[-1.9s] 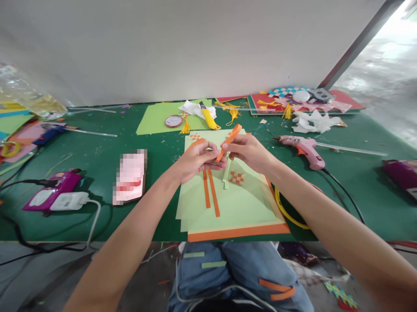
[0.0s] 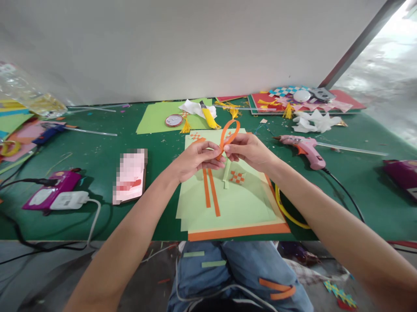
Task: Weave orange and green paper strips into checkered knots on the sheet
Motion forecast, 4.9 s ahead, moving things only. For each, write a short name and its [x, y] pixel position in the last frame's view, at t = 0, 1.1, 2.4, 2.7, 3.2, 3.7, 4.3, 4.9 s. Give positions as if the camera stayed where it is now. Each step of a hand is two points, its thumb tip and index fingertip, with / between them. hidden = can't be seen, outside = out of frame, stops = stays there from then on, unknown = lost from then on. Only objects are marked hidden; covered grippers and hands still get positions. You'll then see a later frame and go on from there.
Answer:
orange paper strip: [229, 134] [230, 135] [228, 130] [223, 128] [222, 138] [226, 164] [223, 167] [222, 166]
left hand: [223, 152]/[219, 154] [223, 151]/[220, 155] [199, 126]/[200, 140] [183, 123]/[187, 125] [191, 123]/[192, 125] [211, 140]/[213, 138] [218, 148]/[218, 149] [219, 149]/[217, 151]
right hand: [223, 149]/[223, 150] [222, 149]/[224, 150] [243, 122]/[242, 126] [246, 116]/[241, 128] [234, 132]/[229, 136] [232, 137]/[238, 154] [222, 155]/[225, 167] [222, 149]/[222, 165]

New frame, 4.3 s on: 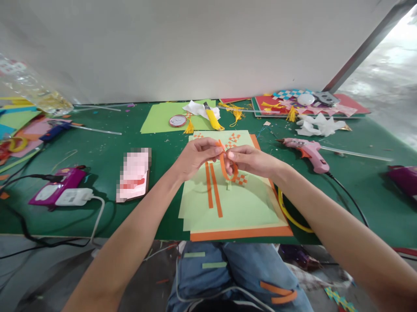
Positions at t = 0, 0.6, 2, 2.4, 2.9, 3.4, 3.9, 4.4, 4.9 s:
orange paper strip: [227, 168] [227, 167] [235, 168] [236, 160] [237, 163] [231, 158] [229, 155] [229, 156] [234, 161]
left hand: [223, 149]/[222, 150] [224, 150]/[221, 151] [227, 154]/[224, 152] [230, 156]/[230, 153] [232, 159]/[232, 155] [220, 143]/[219, 141] [220, 142]/[219, 139] [220, 145]/[222, 141] [228, 154]/[230, 148]
right hand: [227, 156]/[230, 168] [227, 150]/[226, 166] [224, 158]/[221, 171] [225, 152]/[226, 157] [227, 156]/[229, 160] [226, 154]/[225, 159] stops

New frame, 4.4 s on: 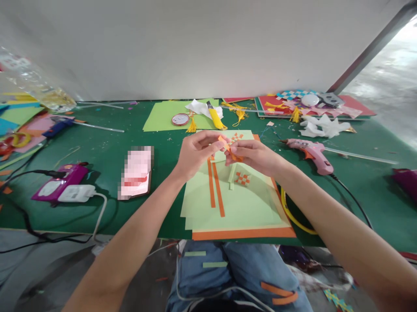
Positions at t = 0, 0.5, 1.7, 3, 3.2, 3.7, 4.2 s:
orange paper strip: [233, 155] [238, 160] [227, 173] [228, 170] [230, 162] [233, 163] [231, 157]
left hand: [225, 144]/[226, 140] [232, 153]/[235, 147] [235, 158]/[237, 154] [230, 152]/[232, 151] [228, 144]/[230, 144] [228, 143]/[231, 144] [220, 136]/[223, 135]
right hand: [231, 148]/[228, 155] [229, 152]/[228, 156] [233, 150]/[228, 143] [232, 144]/[231, 146] [229, 148]/[223, 157] stops

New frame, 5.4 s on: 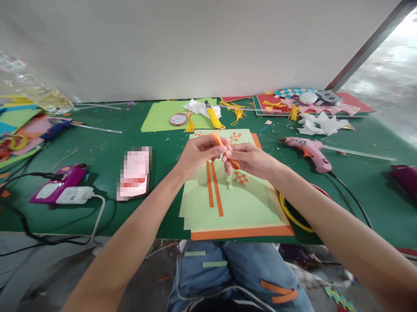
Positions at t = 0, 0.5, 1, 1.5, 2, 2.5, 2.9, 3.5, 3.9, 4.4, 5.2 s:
orange paper strip: [228, 156] [223, 147] [217, 142] [218, 141] [215, 141] [225, 173] [225, 174] [223, 171] [223, 171] [221, 169] [238, 141]
left hand: [226, 148]/[230, 144] [221, 141]/[221, 139] [212, 133]/[213, 130] [212, 133]/[213, 129] [212, 133]/[214, 129] [231, 162]/[232, 163] [232, 162]/[234, 171] [231, 159]/[235, 167] [231, 159]/[235, 166] [233, 156]/[236, 165] [232, 156]/[234, 167]
right hand: [226, 154]/[223, 162] [227, 153]/[223, 161] [227, 152]/[224, 162] [227, 150]/[226, 162] [228, 145]/[224, 159] [230, 149]/[223, 148] [230, 158]/[230, 159] [231, 154]/[233, 157] [230, 154]/[232, 156] [230, 149]/[233, 153] [248, 127]/[252, 130]

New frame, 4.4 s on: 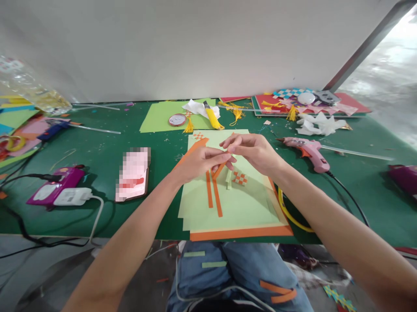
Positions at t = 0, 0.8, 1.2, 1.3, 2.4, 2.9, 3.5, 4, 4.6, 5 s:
orange paper strip: [220, 169] [237, 142] [239, 140] [239, 140] [239, 136] [232, 164] [232, 168] stops
light green paper strip: [229, 174] [229, 174] [229, 174] [229, 174] [225, 156] [200, 163] [184, 171] [212, 172] [215, 175] [228, 154]
left hand: [232, 156]/[235, 166] [231, 156]/[233, 167] [230, 156]/[229, 168] [230, 155]/[227, 169] [221, 147]/[222, 157] [195, 149]/[199, 147] [189, 148]/[198, 141] [223, 153]/[223, 140] [225, 156]/[226, 141] [229, 165]/[229, 153]
right hand: [229, 150]/[232, 154] [247, 128]/[251, 131] [250, 126]/[257, 129] [250, 126]/[257, 129] [254, 123]/[257, 124] [233, 149]/[235, 152] [234, 151]/[231, 151] [223, 151]/[227, 157] [228, 154]/[228, 157] [238, 144]/[240, 146]

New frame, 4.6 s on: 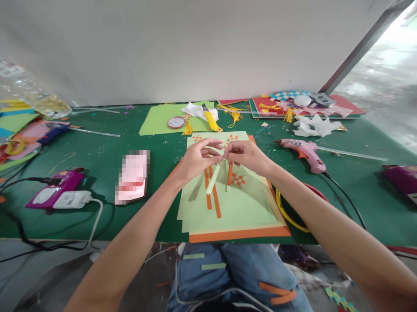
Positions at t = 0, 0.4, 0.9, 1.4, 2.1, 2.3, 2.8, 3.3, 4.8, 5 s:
light green paper strip: [214, 177] [226, 156] [228, 172] [224, 163] [223, 169] stops
orange paper strip: [214, 186] [214, 186] [214, 186] [216, 194] [217, 198] [212, 198] [182, 194] [176, 173] [204, 184] [208, 181]
left hand: [223, 158]/[224, 143] [227, 167]/[227, 156] [218, 149]/[218, 150] [221, 158]/[222, 155] [215, 162]/[220, 151] [211, 161]/[220, 150] [207, 160]/[218, 149] [206, 156]/[218, 147] [224, 161]/[224, 152] [226, 164]/[224, 156]
right hand: [226, 156]/[226, 159] [235, 146]/[237, 149] [232, 155]/[237, 157] [230, 156]/[226, 155] [230, 152]/[229, 155] [235, 147]/[232, 144] [236, 150]/[229, 146] [238, 148]/[230, 145] [224, 148]/[229, 157] [227, 142]/[233, 154]

